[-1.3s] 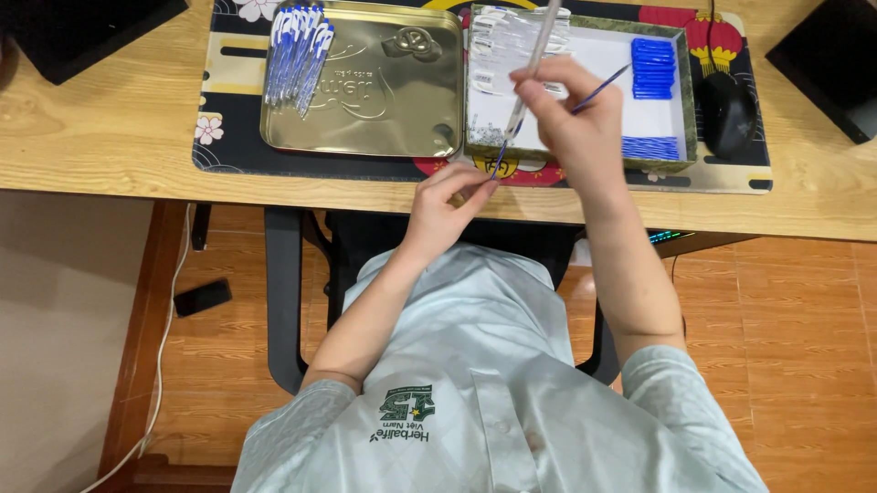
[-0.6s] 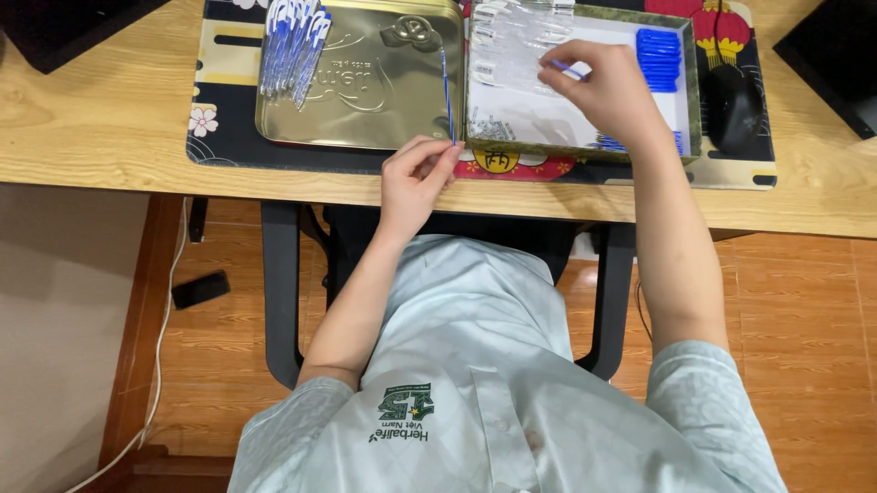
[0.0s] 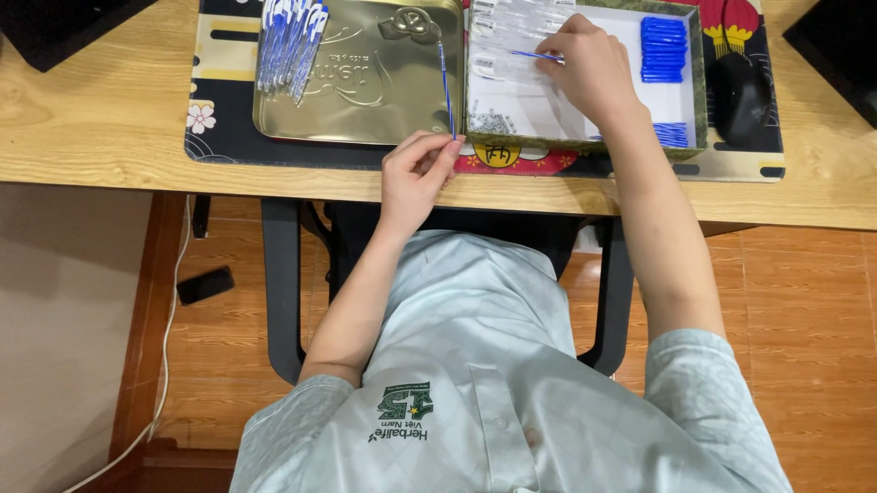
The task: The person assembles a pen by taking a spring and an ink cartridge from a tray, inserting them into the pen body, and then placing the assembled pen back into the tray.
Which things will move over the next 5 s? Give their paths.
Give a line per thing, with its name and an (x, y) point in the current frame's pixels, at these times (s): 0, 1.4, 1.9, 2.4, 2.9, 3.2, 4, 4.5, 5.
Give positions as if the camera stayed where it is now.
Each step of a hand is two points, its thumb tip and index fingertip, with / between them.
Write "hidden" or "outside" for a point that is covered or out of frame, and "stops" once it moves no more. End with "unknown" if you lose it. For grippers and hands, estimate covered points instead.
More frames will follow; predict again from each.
blue ink refill: (447, 90) (490, 104) (492, 116) (632, 128) (634, 127) hidden hidden hidden hidden
blue ink refill: (543, 56) (535, 93) (528, 119) (640, 115) (651, 113) (655, 92) (664, 93) (651, 91) (618, 110)
left hand: (457, 146)/(460, 145) (466, 154)/(468, 149) (471, 157)/(474, 152) (464, 157)/(476, 143) (465, 156)/(477, 144) (466, 159)/(478, 147) (366, 83)/(368, 67) (310, 71)/(305, 66) (297, 77)/(290, 32)
right hand: (538, 60)/(541, 50) (529, 106)/(534, 114) (491, 116)/(476, 109) (625, 123)/(628, 114) (640, 125)/(640, 122) (632, 108)/(641, 99) (643, 105)/(648, 101) (635, 93)/(635, 101) (596, 110)/(589, 118)

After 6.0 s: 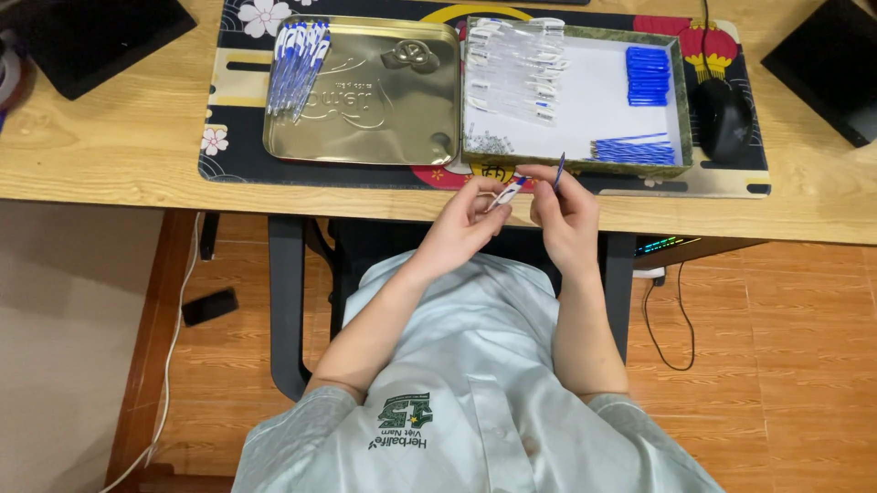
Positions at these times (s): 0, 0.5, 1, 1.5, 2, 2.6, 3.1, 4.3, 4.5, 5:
blue ink refill: (559, 173) (568, 194) (546, 206) (532, 208) (536, 205) (524, 213) (545, 202) (562, 204) (568, 205) (589, 203)
clear pen barrel with white clip: (496, 203) (494, 203) (496, 198) (481, 179) (481, 177) (475, 179) (489, 194) (488, 217) (491, 217) (495, 221)
blue pen plunger: (521, 179) (496, 162) (468, 153) (457, 151) (458, 158) (451, 158) (481, 186) (520, 198) (523, 198) (538, 197)
left hand: (505, 210)/(507, 189) (499, 190)/(504, 175) (493, 184)/(483, 164) (484, 177)/(475, 162) (486, 181)/(475, 167) (480, 182)/(469, 171) (501, 201)/(492, 181) (514, 213)/(516, 192) (514, 216)/(514, 197) (515, 221)/(522, 209)
right hand: (542, 181)/(518, 175) (540, 180)/(518, 181) (512, 188)/(499, 180) (504, 192)/(493, 182) (505, 192)/(501, 185) (499, 194)/(495, 188) (508, 194)/(504, 191) (514, 199)/(514, 192) (522, 199)/(520, 194) (553, 187)/(543, 185)

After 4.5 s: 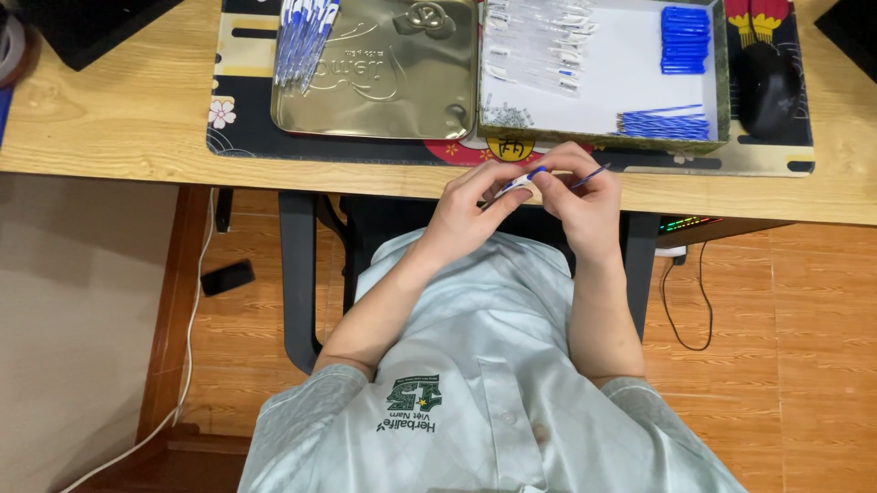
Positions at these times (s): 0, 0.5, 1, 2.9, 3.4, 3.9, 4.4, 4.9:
blue ink refill: (585, 179) (609, 177) (584, 190) hidden hidden hidden (504, 232) (616, 167)
clear pen barrel with white clip: (502, 192) (507, 195) (483, 191) hidden (473, 173) (476, 199) (457, 198) (540, 153)
left hand: (527, 191)/(528, 170) (528, 196)/(535, 183) (525, 183)/(527, 173) (496, 152)/(518, 149) (500, 152)/(520, 151) (481, 170)/(504, 199) (417, 158)/(431, 189) (471, 151)/(492, 138)
right hand: (535, 172)/(533, 167) (570, 160)/(559, 157) (547, 170)/(544, 161) unknown

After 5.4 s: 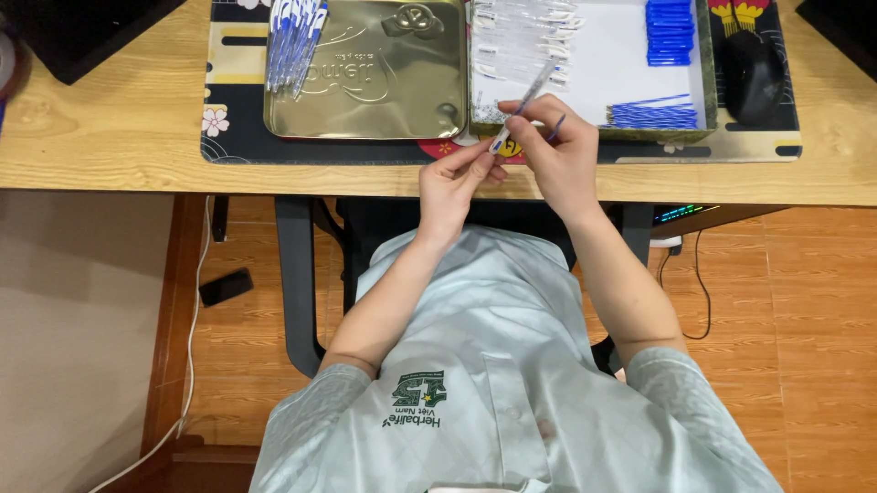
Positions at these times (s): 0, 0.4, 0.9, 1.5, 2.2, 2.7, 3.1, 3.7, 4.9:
blue ink refill: (555, 129) (637, 33) (593, 28) (562, 24) outside (530, 42) (531, 63) (579, 56) (642, 78)
clear pen barrel with white clip: (523, 105) (565, 44) (626, 33) hidden hidden hidden hidden hidden hidden
blue ink refill: hidden (518, 128) (456, 94) (462, 106) (464, 97) (468, 99) (478, 98) (485, 99) (644, 112)
left hand: (489, 154)/(494, 139) (505, 170)/(507, 158) (461, 140)/(463, 128) (459, 142)/(463, 133) (460, 142)/(464, 131) (461, 144)/(465, 132) (464, 146)/(468, 134) (467, 148)/(473, 136) (468, 154)/(480, 146)
right hand: (512, 117)/(507, 110) (573, 18)/(584, 36) outside/(629, 6) (550, 26)/(546, 8) outside (530, 52)/(534, 34) (498, 66)/(478, 52) (555, 74)/(554, 60) (635, 84)/(636, 74)

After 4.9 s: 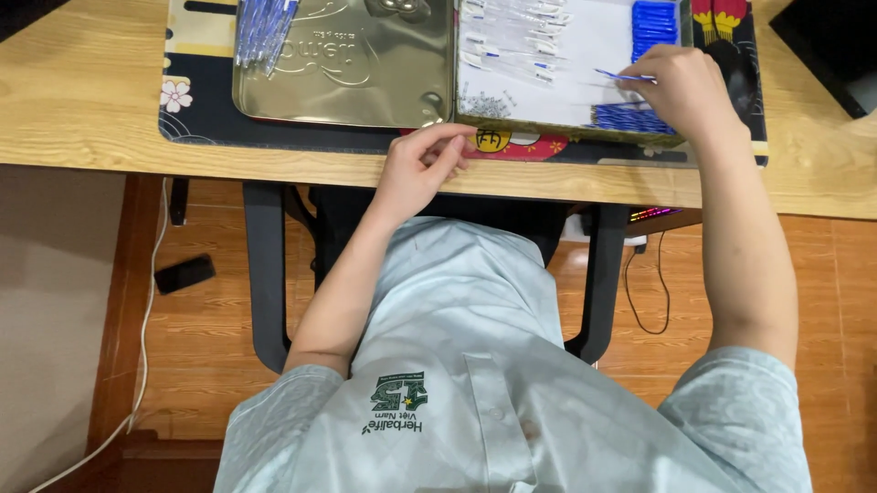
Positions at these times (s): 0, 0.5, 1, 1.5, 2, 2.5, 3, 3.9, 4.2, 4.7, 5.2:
blue ink refill: (630, 77) (649, 93) (666, 74) (671, 71) (672, 97) (523, 193) (587, 168) (526, 174) (530, 173) (542, 165) (587, 155)
clear pen barrel with white clip: hidden hidden hidden (294, 16) (415, 85) (502, 195) (479, 174) (470, 145) (472, 146) (483, 159) (489, 172)
blue pen plunger: hidden hidden hidden outside (461, 52) (482, 91) (501, 124) (444, 124) (446, 131) (474, 153) (514, 155)
left hand: (461, 143)/(474, 135) (461, 141)/(474, 133) (325, 47)/(329, 35) (291, 35)/(281, 19) (410, 105)/(410, 90) (504, 184)/(515, 200) (493, 161)/(497, 139) (475, 145)/(463, 130) (476, 147)/(461, 137) (496, 167)/(487, 147) (504, 177)/(495, 155)
right hand: (623, 82)/(625, 72) (632, 100)/(637, 91) (646, 78)/(643, 83) (650, 71)/(639, 80) (635, 82)/(618, 80) (513, 172)/(506, 167) (568, 152)/(524, 147) (506, 158)/(499, 136) (500, 158)/(496, 149) (502, 160)/(499, 157) (558, 150)/(526, 139)

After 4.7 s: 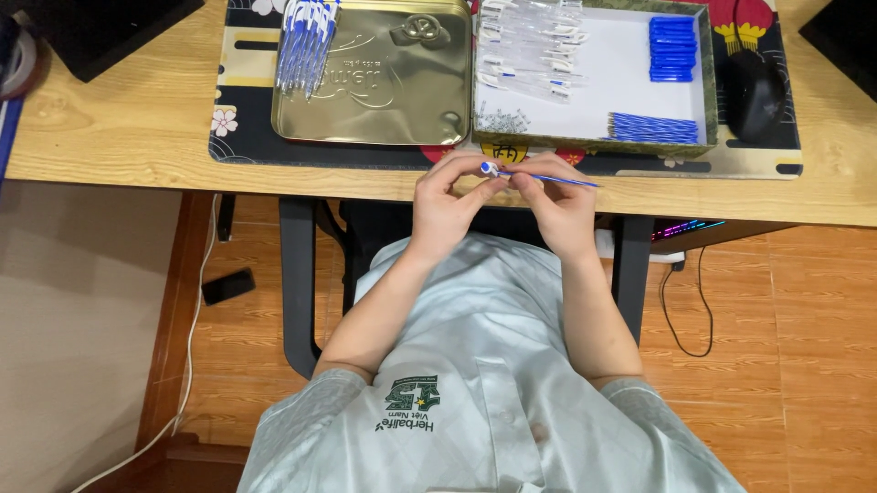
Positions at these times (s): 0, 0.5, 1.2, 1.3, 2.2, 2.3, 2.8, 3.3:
blue ink refill: (552, 178) (596, 167) (576, 178) (582, 179) (614, 179) (599, 182) (590, 182) (564, 191)
clear pen barrel with white clip: (493, 173) (500, 185) (496, 197) (498, 198) (503, 205) (502, 206) (488, 200) (482, 196)
blue pen plunger: (485, 167) (524, 169) (536, 180) (538, 182) (553, 182) (543, 187) (533, 184) (514, 181)
left hand: (507, 180)/(497, 161) (515, 190)/(505, 169) (517, 199)/(515, 179) (519, 200)/(517, 180) (516, 200)/(526, 161) (510, 196)/(530, 164) (519, 196)/(522, 182) (512, 186)/(519, 168)
right hand: (513, 174)/(510, 171) (567, 163)/(536, 153) (522, 185)/(526, 174) (528, 183)/(532, 176) (569, 171)/(561, 170) (555, 174)/(545, 169) (541, 180)/(535, 174) (525, 188)/(517, 177)

